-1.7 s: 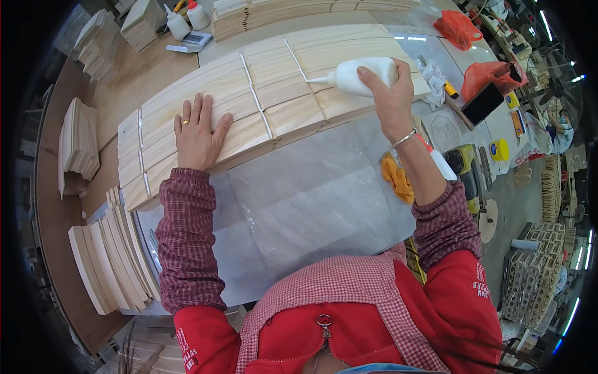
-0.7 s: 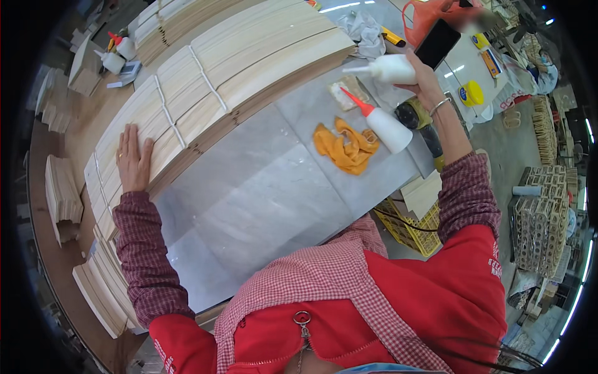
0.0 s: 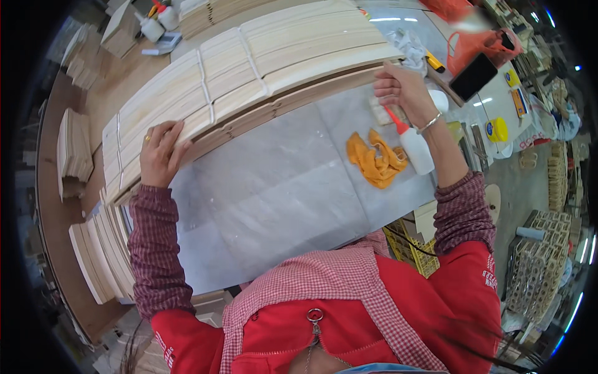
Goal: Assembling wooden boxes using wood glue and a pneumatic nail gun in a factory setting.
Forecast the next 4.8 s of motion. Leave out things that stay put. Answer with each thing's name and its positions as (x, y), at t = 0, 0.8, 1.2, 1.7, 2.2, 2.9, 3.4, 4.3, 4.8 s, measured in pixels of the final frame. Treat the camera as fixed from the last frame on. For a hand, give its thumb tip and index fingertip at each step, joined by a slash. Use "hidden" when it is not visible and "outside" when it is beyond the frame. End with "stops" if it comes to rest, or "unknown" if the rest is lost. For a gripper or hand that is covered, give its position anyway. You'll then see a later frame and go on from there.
grooved wooden strip that folds into a box frame: (243, 98) (255, 155) (281, 180) (276, 184) (249, 206) (238, 215) (261, 206) (257, 218) (258, 218)
left hand: (188, 142)/(181, 122) (130, 226)/(134, 215) (152, 250)/(153, 244) (153, 251)/(154, 244) (163, 254)/(161, 250) (175, 248)/(167, 244) (224, 238)/(206, 229) (236, 243)/(207, 217) (238, 244)/(209, 214)
right hand: (389, 64)/(381, 74) (406, 116)/(398, 112) (405, 131)/(399, 129) (402, 132)/(397, 133) (342, 155)/(349, 152) (288, 177)/(282, 161) (281, 216)/(246, 208) (284, 219)/(256, 209) (285, 219)/(258, 208)

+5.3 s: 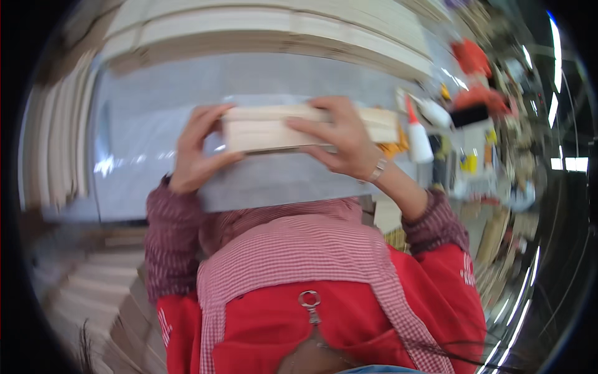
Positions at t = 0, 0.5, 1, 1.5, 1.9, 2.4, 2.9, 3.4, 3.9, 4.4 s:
grooved wooden strip that folds into a box frame: (308, 128) (314, 129) (292, 133) (278, 131) (274, 129) (270, 127) (265, 125) (287, 131) stops
yellow-green pneumatic nail gun: (441, 154) (444, 159) (465, 152) (347, 111) (295, 106) (322, 120) (329, 140) (368, 120) (431, 124) (460, 121)
left hand: (243, 156)/(232, 107) (240, 163)/(230, 111) (256, 161)/(244, 110) (260, 161)/(249, 109) unknown
right hand: (308, 146)/(294, 121) (441, 174)/(451, 159) (458, 166)/(459, 160) (378, 161)/(383, 156) (340, 157)/(351, 156) (360, 174)/(358, 149) (364, 198)/(355, 164) (390, 158)/(393, 159) (422, 134)/(422, 147) (462, 125)/(464, 136)

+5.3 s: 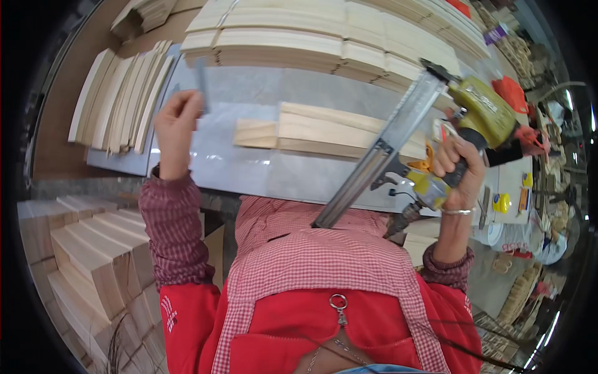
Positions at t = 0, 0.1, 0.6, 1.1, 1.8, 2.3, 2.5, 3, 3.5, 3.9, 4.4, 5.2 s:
yellow-green pneumatic nail gun: (462, 126) (461, 124) (457, 131) (459, 139) (458, 140) (461, 123) (456, 115) (427, 116) (424, 115) (422, 115) (418, 115) (422, 117)
strip of metal nails: (202, 86) (290, 78) (369, 85) (422, 98) (433, 100) hidden hidden hidden hidden hidden hidden hidden
left hand: (198, 103)/(200, 99) (277, 93)/(279, 88) (405, 109)/(402, 106) (416, 110)/(399, 111) (320, 163)/(339, 154) (413, 103)/(415, 89) (354, 139)/(357, 120) (235, 149)/(231, 134) (284, 141)/(279, 98) (294, 144)/(291, 100) (297, 140)/(293, 100) (298, 139)/(294, 99)
right hand: (458, 141)/(460, 153) (454, 140)/(456, 151) (446, 145)/(442, 140) (449, 151)/(446, 136) (462, 146)/(460, 134) (465, 132)/(467, 136) (465, 132)/(464, 136) (427, 146)/(428, 148) (424, 150)/(412, 135) (425, 151)/(409, 131) (420, 153)/(403, 125) (423, 152)/(407, 124)

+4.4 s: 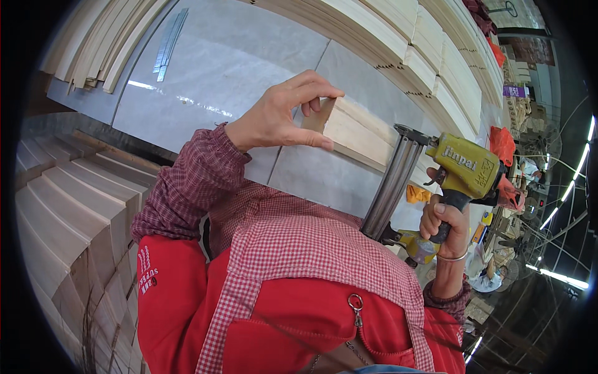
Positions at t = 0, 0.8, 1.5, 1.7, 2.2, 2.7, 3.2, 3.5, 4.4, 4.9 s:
grooved wooden strip that folds into a box frame: (364, 137) (365, 137) (365, 137) (368, 139) (367, 139) (355, 138) (357, 138) (361, 125) (368, 139) (379, 146)
yellow-green pneumatic nail gun: (448, 176) (450, 178) (451, 177) (453, 179) (450, 172) (428, 150) (433, 160) (425, 176) (448, 189) (479, 229)
left hand: (328, 145)/(343, 99) (328, 142)/(345, 99) (328, 150)/(347, 99) (332, 153)/(351, 102) (330, 152)/(350, 103) (333, 152)/(348, 106) (330, 152)/(350, 105) (330, 150)/(349, 103) (336, 148)/(346, 111) (318, 142)/(323, 115)
right hand: (437, 210)/(429, 173) (439, 210)/(432, 172) (438, 212)/(432, 175) (439, 213)/(432, 176) (434, 208)/(435, 177) (416, 201)/(420, 197) (413, 212)/(417, 209) (408, 230)/(413, 224) (429, 235)/(432, 207) (468, 241)/(468, 236)

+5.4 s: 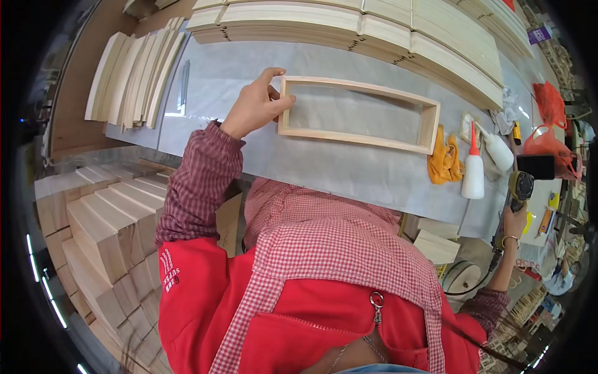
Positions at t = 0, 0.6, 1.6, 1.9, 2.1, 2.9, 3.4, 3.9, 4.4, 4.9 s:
yellow-green pneumatic nail gun: (519, 192) (511, 190) (507, 185) stops
white glue bottle with red nozzle: (473, 174) (473, 174) (487, 174) (389, 119) (369, 112) (374, 87) (388, 73) (448, 104) (488, 142) (486, 169)
left hand: (289, 102)/(279, 73) (274, 128)/(287, 114) (275, 132)/(272, 114) (272, 131)/(268, 110) (273, 133)/(271, 111) (271, 137)/(275, 115) (270, 139)/(274, 116) (266, 138)/(271, 114) (261, 137)/(266, 114) (259, 135)/(264, 113)
right hand: (509, 205)/(519, 198) (501, 191)/(518, 193) (495, 180)/(497, 164) (409, 120)/(415, 99) (384, 112)/(394, 90) (378, 84)/(397, 65) (392, 68)/(410, 54) (456, 103)/(468, 91) (497, 142)/(506, 135) (494, 171)/(505, 161)

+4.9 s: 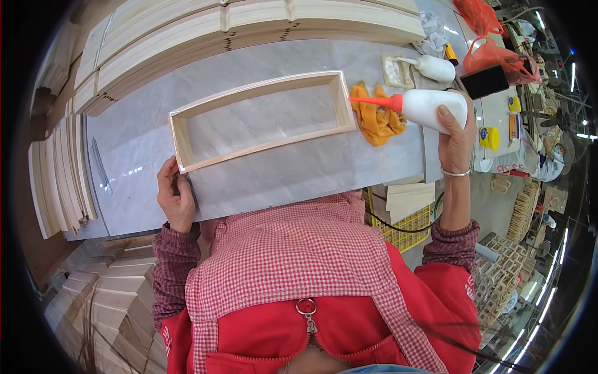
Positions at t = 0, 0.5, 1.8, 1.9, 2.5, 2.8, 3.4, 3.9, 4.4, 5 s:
white glue bottle with red nozzle: (430, 108) (408, 133) (277, 133) (296, 133) (414, 140) (431, 144) (415, 144) (408, 147) stops
thin flat wooden panel: hidden hidden hidden hidden hidden hidden hidden (425, 199) (409, 197) (482, 207)
left hand: (181, 179)/(174, 157) (185, 174)/(178, 152) (188, 177)/(180, 154) (188, 178)/(180, 154) (182, 179)/(176, 154) (180, 180)/(173, 155) (176, 180)/(170, 157) (162, 171)/(156, 149) (155, 185)/(144, 160) (145, 158)/(133, 126)
right hand: (441, 108)/(449, 92) (418, 134)/(428, 106) (294, 127)/(314, 81) (316, 126)/(333, 83) (424, 138)/(442, 115) (441, 142)/(456, 126) (416, 147)/(433, 143) (459, 195)/(464, 198) (393, 179)/(402, 195) (450, 206)/(463, 209)

